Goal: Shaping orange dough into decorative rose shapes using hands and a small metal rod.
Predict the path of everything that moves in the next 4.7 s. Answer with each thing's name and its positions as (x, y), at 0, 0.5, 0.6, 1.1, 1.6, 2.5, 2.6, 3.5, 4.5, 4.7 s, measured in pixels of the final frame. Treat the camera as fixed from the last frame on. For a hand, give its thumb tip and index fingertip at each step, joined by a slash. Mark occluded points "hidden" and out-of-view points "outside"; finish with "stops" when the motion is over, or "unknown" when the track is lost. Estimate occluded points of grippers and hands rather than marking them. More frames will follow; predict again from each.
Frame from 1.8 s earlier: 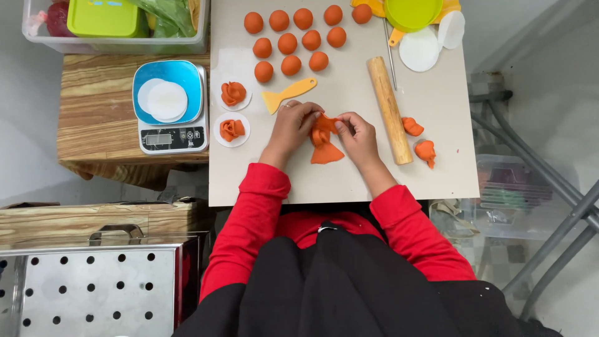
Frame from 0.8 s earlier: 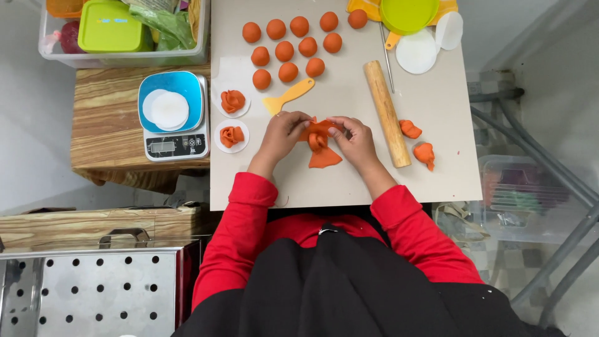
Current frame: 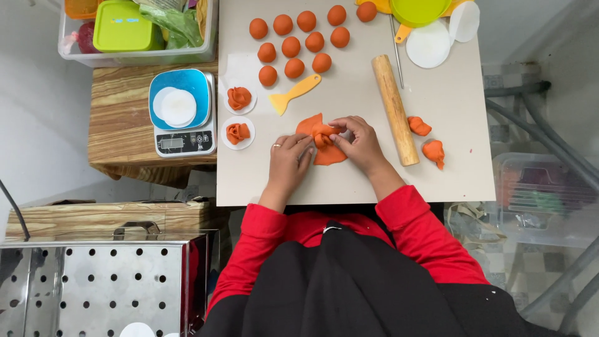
left hand: (311, 149)/(312, 138) (319, 162)/(316, 142) (320, 162)/(316, 140) (328, 171)/(317, 140) (332, 171)/(321, 139) (330, 156)/(318, 140) (331, 156)/(320, 140) (321, 134)/(316, 119) (315, 144)/(313, 127) (315, 144)/(313, 127)
right hand: (330, 138)/(330, 126) (331, 136)/(330, 124) (329, 136)/(329, 124) (329, 131)/(329, 125) (329, 132)/(329, 126) (332, 129)/(331, 126) (333, 129)/(331, 126) (337, 125)/(333, 118) (332, 133)/(332, 127) (333, 133)/(333, 120)

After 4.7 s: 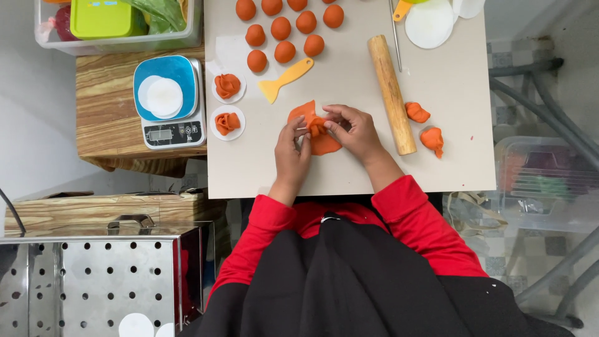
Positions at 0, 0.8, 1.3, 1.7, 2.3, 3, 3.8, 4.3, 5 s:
thin metal rod: (396, 35) (396, 35) (396, 35) (396, 35) (396, 35) (394, 37) (340, 156) (343, 148) (336, 157)
left hand: (306, 135)/(303, 117) (302, 133)/(302, 118) (300, 132)/(300, 119) (296, 136)/(293, 120) (318, 168)/(305, 148) (316, 169)/(304, 152) (311, 164)/(292, 139) (311, 162)/(307, 144) (308, 165)/(305, 147)
right hand: (325, 123)/(324, 110) (325, 122)/(322, 112) (324, 122)/(321, 110) (331, 116)/(328, 109) (379, 108)/(383, 98) (413, 67)/(417, 71) (372, 167)/(380, 167) (368, 150)/(365, 143) (321, 191)/(333, 159)

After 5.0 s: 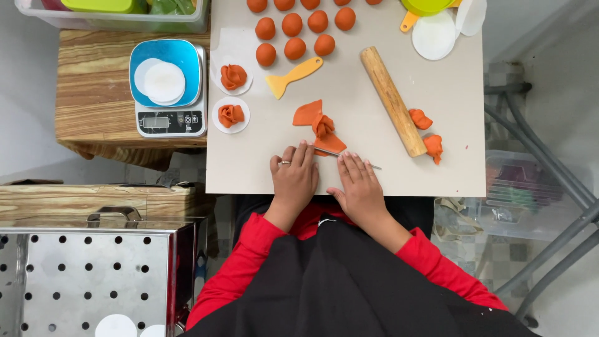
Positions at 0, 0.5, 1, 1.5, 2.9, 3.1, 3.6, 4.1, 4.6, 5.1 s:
thin metal rod: (343, 157) (335, 164) (335, 162) (337, 164) (346, 147) (346, 150) (351, 145) (348, 149) (346, 159) (344, 158)
left hand: (313, 164)/(312, 146) (310, 170)/(309, 154) (310, 172)/(306, 170) (320, 171)/(308, 172) (314, 169)/(318, 153) (315, 175)/(321, 161) (309, 156)/(319, 151) (316, 170)/(318, 152) (312, 162)/(309, 144) (315, 157)/(313, 148)
right hand: (325, 190)/(339, 159) (333, 185)/(335, 167) (340, 161)/(349, 155) (341, 162)/(352, 156) (342, 168)/(342, 141) (345, 173)/(345, 146) (347, 145)/(354, 141) (351, 159)/(345, 144) (346, 162)/(360, 153) (346, 161)/(358, 158)

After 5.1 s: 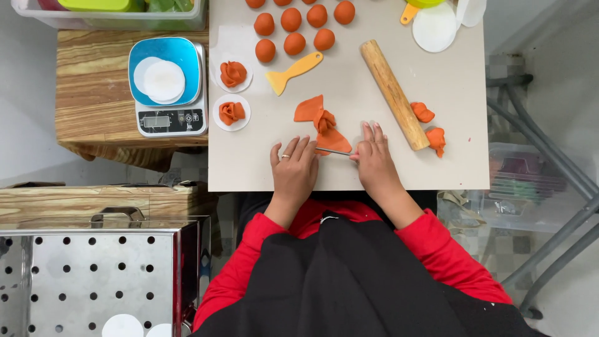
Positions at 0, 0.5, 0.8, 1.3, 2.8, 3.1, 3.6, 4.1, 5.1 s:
thin metal rod: (346, 154) (339, 151) (334, 157) (332, 171) (358, 97) stops
left hand: (317, 153)/(315, 144) (325, 157)/(311, 136) (318, 165)/(308, 146) (311, 168)/(307, 159) (317, 157)/(306, 141) (315, 156)/(308, 145) (305, 154)/(305, 143) (297, 151)/(296, 138) (300, 152)/(298, 141)
right hand: (348, 156)/(361, 153) (336, 163)/(347, 137) (334, 175)/(340, 149) (336, 175)/(340, 170) (345, 151)/(350, 142) (342, 154)/(348, 146) (334, 151)/(339, 138) (302, 161)/(310, 153) (309, 152)/(319, 149)

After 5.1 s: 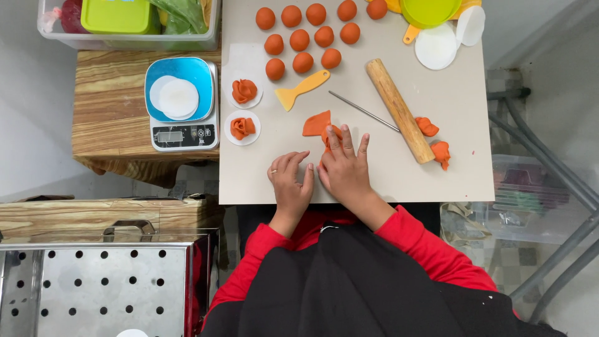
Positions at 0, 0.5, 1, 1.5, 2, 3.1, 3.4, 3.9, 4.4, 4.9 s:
left hand: (310, 164)/(309, 153) (311, 165)/(310, 155) (311, 165)/(310, 155) (319, 170)/(320, 158) (311, 161)/(324, 149) (326, 161)/(331, 154) (329, 155)/(330, 154) (329, 157)/(331, 149) (328, 152)/(330, 151) (327, 149)/(329, 146)
right hand: (319, 164)/(328, 161) (314, 164)/(328, 159) (319, 167)/(328, 160) (323, 164)/(329, 165) (324, 165)/(329, 163) (337, 158)/(337, 156) (335, 158)/(336, 151) (338, 152)/(341, 150) (345, 157)/(348, 152) (344, 158)/(351, 146)

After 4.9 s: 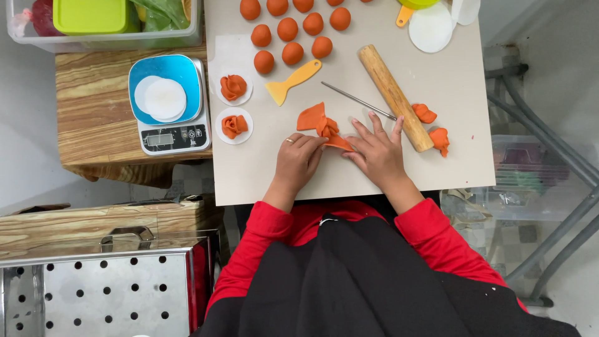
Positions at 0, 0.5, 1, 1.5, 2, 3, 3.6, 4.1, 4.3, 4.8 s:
left hand: (323, 144)/(325, 141) (317, 141)/(319, 135) (311, 138)/(311, 132) (311, 143)/(311, 137) (309, 143)/(313, 138) (310, 132)/(310, 124) (311, 125)/(311, 121) (311, 127)/(314, 124) stops
right hand: (341, 152)/(348, 139) (342, 130)/(346, 128) (338, 123)/(338, 118) (339, 126)/(341, 122) (343, 124)/(341, 124) (344, 127)/(339, 123) stops

